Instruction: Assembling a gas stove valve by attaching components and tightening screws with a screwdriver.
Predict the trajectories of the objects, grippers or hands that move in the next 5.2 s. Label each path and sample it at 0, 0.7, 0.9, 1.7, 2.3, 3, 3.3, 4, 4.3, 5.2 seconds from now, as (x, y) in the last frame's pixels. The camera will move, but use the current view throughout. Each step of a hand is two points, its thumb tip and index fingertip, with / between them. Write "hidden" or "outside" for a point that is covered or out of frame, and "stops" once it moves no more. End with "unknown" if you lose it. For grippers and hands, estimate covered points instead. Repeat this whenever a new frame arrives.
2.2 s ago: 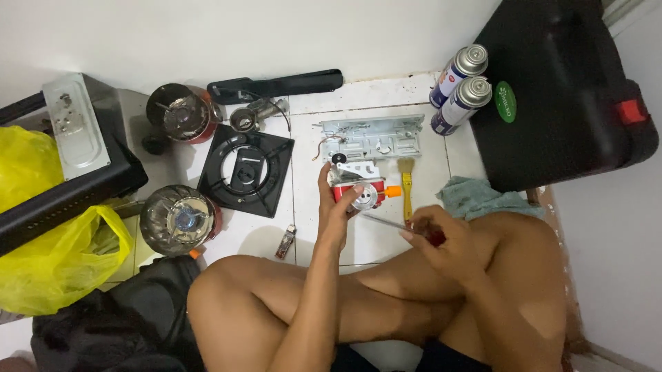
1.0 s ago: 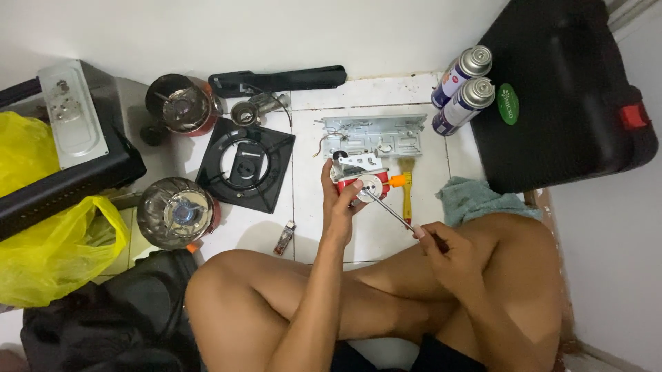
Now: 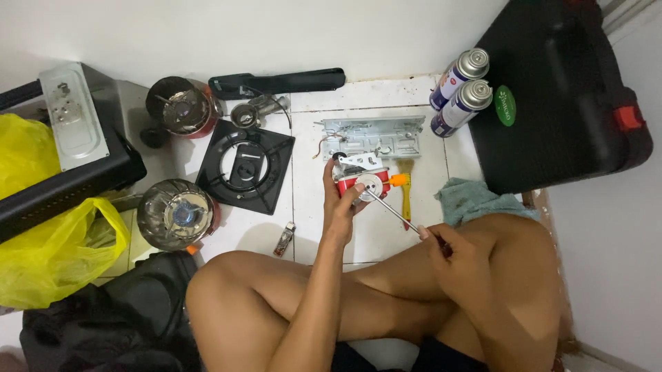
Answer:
red-handled screwdriver: (413, 226) (416, 227) (422, 223) (460, 201) (450, 194) (446, 199) (451, 197) (453, 200) (454, 201) (442, 219)
left hand: (362, 185)/(331, 162) (358, 191)/(337, 160) (358, 190)/(337, 159) (360, 195)/(345, 158) (370, 190)/(345, 155) (361, 188)/(342, 159) (366, 188)/(342, 157) (366, 189)/(347, 159) stops
right hand: (432, 232)/(423, 241) (428, 236)/(430, 237) (435, 237)/(445, 233) (496, 205)/(507, 190) (481, 184)/(493, 173) (475, 208)/(490, 192) (476, 209)/(492, 193) (477, 210)/(496, 195) (473, 214)/(499, 201) (450, 239)/(458, 219)

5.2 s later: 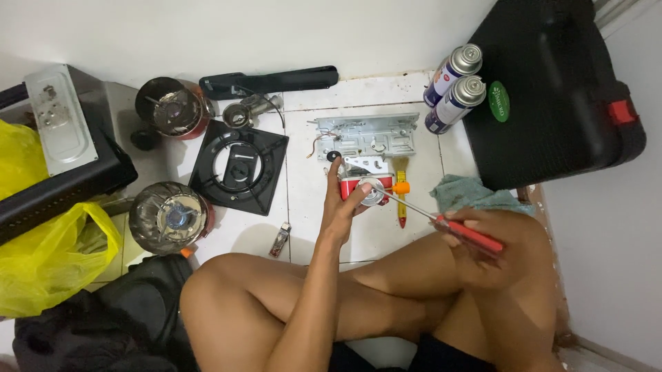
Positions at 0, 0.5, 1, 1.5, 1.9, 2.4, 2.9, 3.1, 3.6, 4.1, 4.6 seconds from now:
red-handled screwdriver: (438, 219) (452, 203) (452, 188) (451, 188) (451, 189) (450, 188) (449, 190) (447, 190) (446, 192) (447, 194) (441, 194)
right hand: (446, 239)/(453, 218) (472, 208)/(493, 197) (490, 186)/(498, 177) (488, 189)/(493, 177) (486, 191)/(490, 178) (485, 194)/(490, 181) (482, 192)/(489, 178) (482, 192)/(489, 177) (482, 195)/(492, 181) (481, 197)/(491, 184) (474, 199)/(485, 187)

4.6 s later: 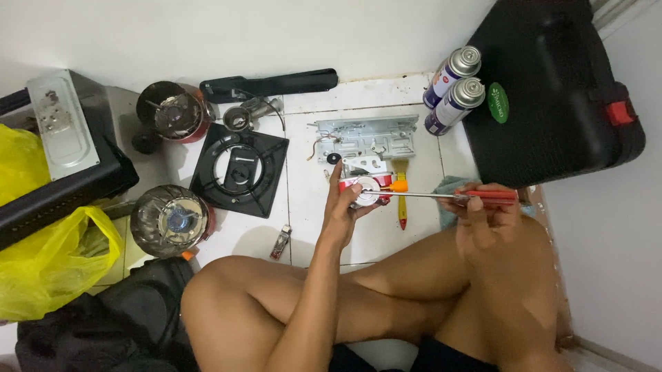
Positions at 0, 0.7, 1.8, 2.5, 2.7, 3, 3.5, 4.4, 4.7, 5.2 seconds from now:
left hand: (359, 186)/(342, 163) (359, 182)/(330, 158) stops
right hand: (475, 201)/(485, 189) (472, 198)/(480, 194) (482, 200)/(494, 190) (480, 198)/(491, 188) (478, 199)/(491, 189) (479, 198)/(494, 189) (475, 196)/(492, 186) (468, 199)/(490, 189) (466, 195)/(489, 185) (446, 208)/(472, 195)

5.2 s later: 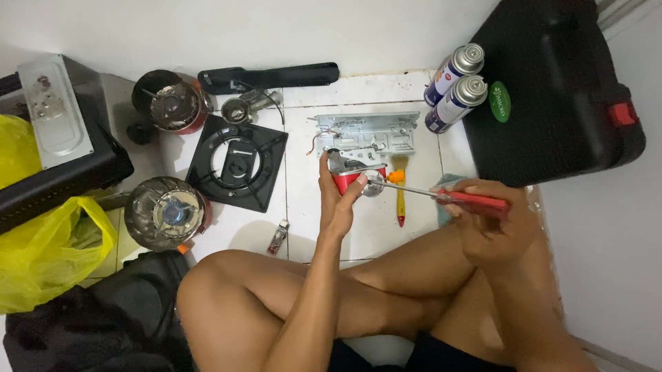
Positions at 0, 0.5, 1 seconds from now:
left hand: (363, 176)/(325, 155) (357, 176)/(327, 157) (353, 189)/(336, 155)
right hand: (446, 205)/(472, 192) (448, 206)/(475, 193) (464, 209)/(490, 197)

